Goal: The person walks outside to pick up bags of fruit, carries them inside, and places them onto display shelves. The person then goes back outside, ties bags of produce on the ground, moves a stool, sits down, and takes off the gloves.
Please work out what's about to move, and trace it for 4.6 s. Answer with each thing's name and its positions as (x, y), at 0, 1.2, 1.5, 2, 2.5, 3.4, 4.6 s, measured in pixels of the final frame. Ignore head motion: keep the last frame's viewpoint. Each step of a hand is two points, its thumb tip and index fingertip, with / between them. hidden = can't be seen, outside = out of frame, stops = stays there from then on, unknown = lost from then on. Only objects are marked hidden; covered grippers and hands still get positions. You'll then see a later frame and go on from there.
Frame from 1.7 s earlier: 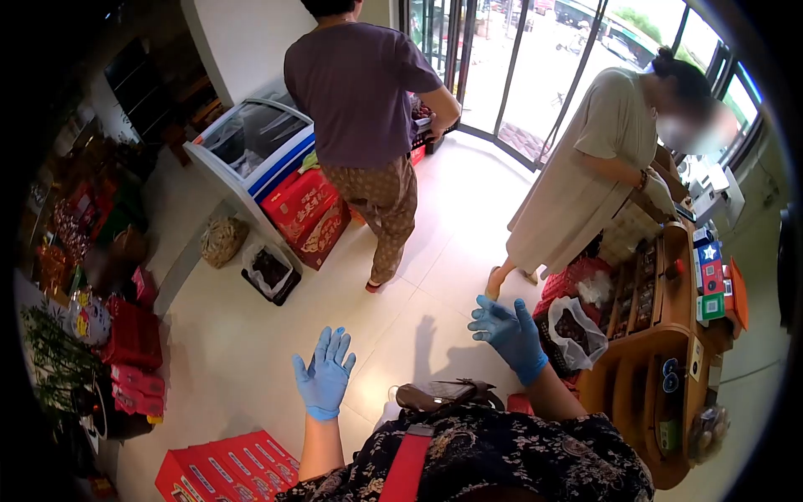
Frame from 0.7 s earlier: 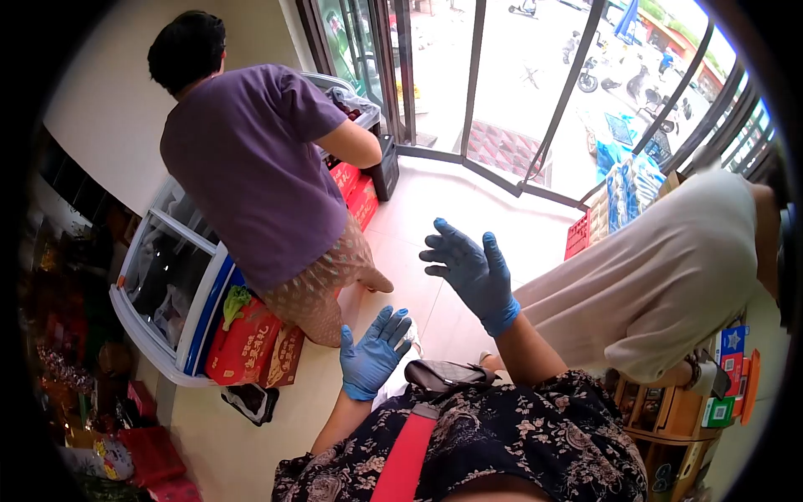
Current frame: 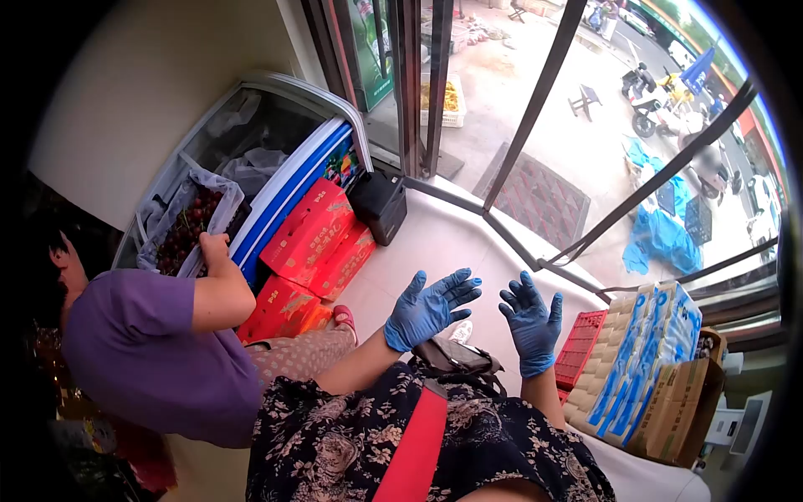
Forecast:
clear plastic door curtain panel with grey edging: (483, 98) (392, 58) (358, 71) (402, 145) hidden hidden hidden
clear plastic door curtain panel with grey edging: (609, 153) (623, 92) (627, 107) (566, 117) hidden hidden hidden
left hand: (420, 269)/(468, 272) (469, 16)/(480, 19) (458, 18)/(453, 16) (440, 44)/(438, 44) (487, 62)/(497, 63) (514, 34)/(518, 36) outside/(489, 1)
right hand: (561, 294)/(525, 276) (619, 84)/(620, 90) (627, 84)/(627, 89) (597, 94)/(588, 93) (568, 81)/(559, 80) (559, 34)/(553, 34) outside

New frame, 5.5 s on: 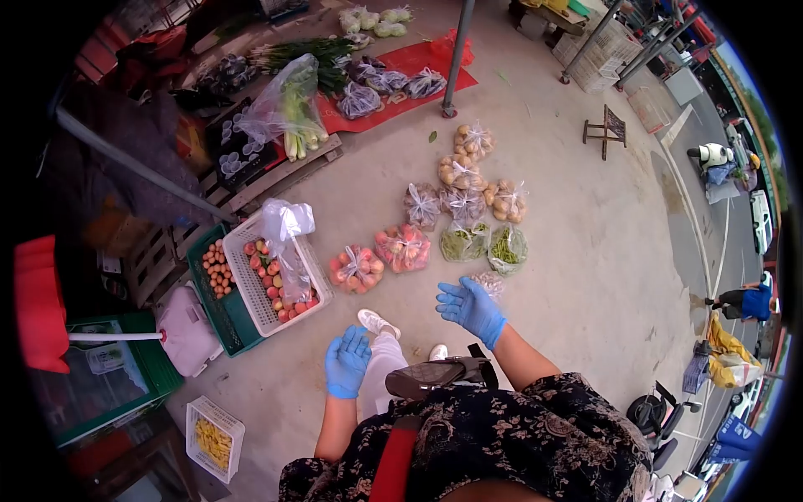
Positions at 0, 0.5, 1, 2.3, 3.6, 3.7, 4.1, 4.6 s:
clear bag of orange and yellow peaches: (356, 269) (356, 269) (356, 269) (358, 272) (258, 325) (249, 338) (251, 421) outside
clear bag of reddish peaches: (403, 247) (403, 247) (403, 247) (398, 249) (324, 262) (315, 267) (276, 323) (269, 481)
left hand: (337, 339)/(352, 328) (327, 253)/(336, 247) (361, 265)/(356, 266) (361, 271)/(360, 271) (241, 346)/(234, 341) (233, 359)/(223, 346) (244, 463)/(240, 470) outside
right hand: (463, 278)/(441, 287) (413, 215)/(402, 222) (406, 243)/(410, 244) (401, 251)/(406, 251) (313, 259)/(328, 265) (297, 275)/(308, 280) (256, 347)/(274, 339) (246, 501)/(246, 494)

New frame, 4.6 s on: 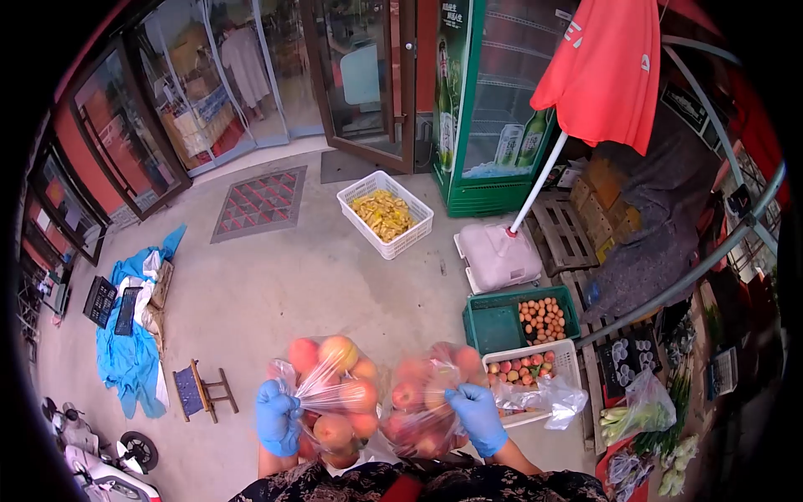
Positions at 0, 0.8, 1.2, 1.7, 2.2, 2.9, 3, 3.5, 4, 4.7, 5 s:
clear bag of orange and yellow peaches: (326, 398) (187, 217) (185, 178) (198, 122) (224, 97) (252, 66) (257, 64) (260, 55) (268, 46) (273, 38) (266, 39)
clear bag of reddish peaches: (433, 400) (243, 176) (210, 142) (225, 107) (245, 84) (267, 59) (271, 55) (279, 46) (286, 41) (289, 34) (282, 36)
clear plastic door curtain panel with grey edging: (295, 69) (295, 69) (295, 69) (295, 69) (295, 69) (309, 40) (314, 37) (330, 35) (309, 52) hidden hidden
clear plastic door curtain panel with grey edging: (241, 78) (241, 78) (241, 78) (241, 78) (241, 78) (246, 42) (249, 38) (233, 42) (254, 44) hidden hidden
left hand: (294, 399)/(276, 403) (168, 236)/(162, 237) (170, 192)/(166, 192) (189, 130)/(185, 131) (215, 102)/(213, 102) (250, 69)/(246, 69) (254, 66)/(251, 66) (256, 57)/(254, 56) (264, 48)/(263, 47) (268, 41)/(266, 41) (263, 42)/(261, 41)
right hand: (447, 392)/(465, 409) (238, 179)/(240, 186) (209, 143)/(209, 147) (224, 107)/(225, 110) (242, 87)/(244, 88) (269, 56)/(268, 59) (275, 52)/(273, 54) (285, 41)/(284, 42) (292, 37)/(291, 38) (292, 33)/(292, 33) (285, 33)/(286, 33)

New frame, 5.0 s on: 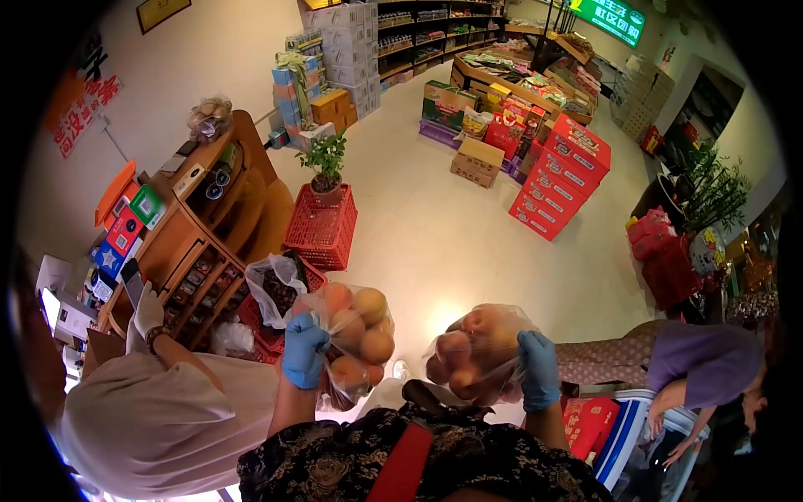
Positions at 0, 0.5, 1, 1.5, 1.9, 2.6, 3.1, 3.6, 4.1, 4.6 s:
clear bag of orange and yellow peaches: (348, 341) (399, 138) (384, 66) (396, 42) (396, 29) (413, 20) (424, 15) (450, 16) (467, 17) (491, 20)
clear bag of reddish peaches: (483, 354) (471, 178) (425, 93) (426, 62) (419, 45) (431, 35) (440, 26) (464, 27) (478, 27) (498, 31)
left hand: (325, 334)/(302, 337) (377, 137)/(367, 138) (374, 71)/(369, 70) (386, 44)/(382, 42) (388, 29)/(384, 27) (406, 19)/(403, 18) (420, 15)/(418, 13) (445, 14)/(443, 13) (463, 17)/(462, 16) (488, 18)/(487, 17)
right hand: (524, 329)/(527, 343) (485, 134)/(486, 141) (435, 66)/(437, 69) (428, 41)/(427, 45) (423, 30)/(421, 32) (432, 21)/(431, 24) (443, 16)/(442, 17) (464, 17)/(463, 18) (481, 18)/(481, 19) (501, 23)/(500, 23)

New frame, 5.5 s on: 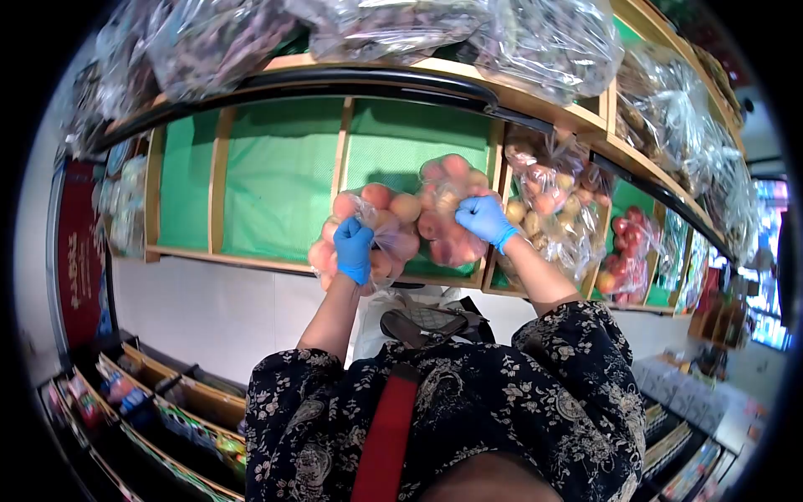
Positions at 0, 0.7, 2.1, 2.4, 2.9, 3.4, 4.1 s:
clear bag of orange and yellow peaches: (368, 236) (373, 240) (389, 228) (417, 260) hidden hidden hidden
left hand: (370, 230)/(358, 238) (367, 219)/(365, 218) (394, 219)/(395, 223) (482, 260)/(511, 275) (628, 387)/(616, 402) (666, 386)/(651, 400) (710, 374)/(699, 388)
right hand: (458, 217)/(463, 223) (451, 265)/(454, 240) (461, 250)/(445, 242) (555, 332)/(531, 300) (616, 453)/(618, 426) (652, 436)/(655, 415) (695, 412)/(697, 395)

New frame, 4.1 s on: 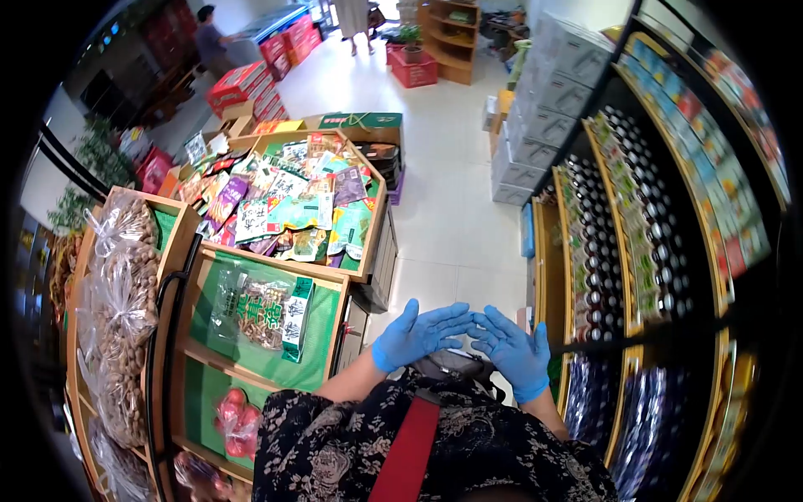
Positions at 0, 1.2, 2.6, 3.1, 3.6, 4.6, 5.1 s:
left hand: (411, 298)/(465, 308) (425, 36)/(433, 36) unknown
right hand: (544, 320)/(488, 310) (462, 37)/(456, 38) outside outside outside outside outside

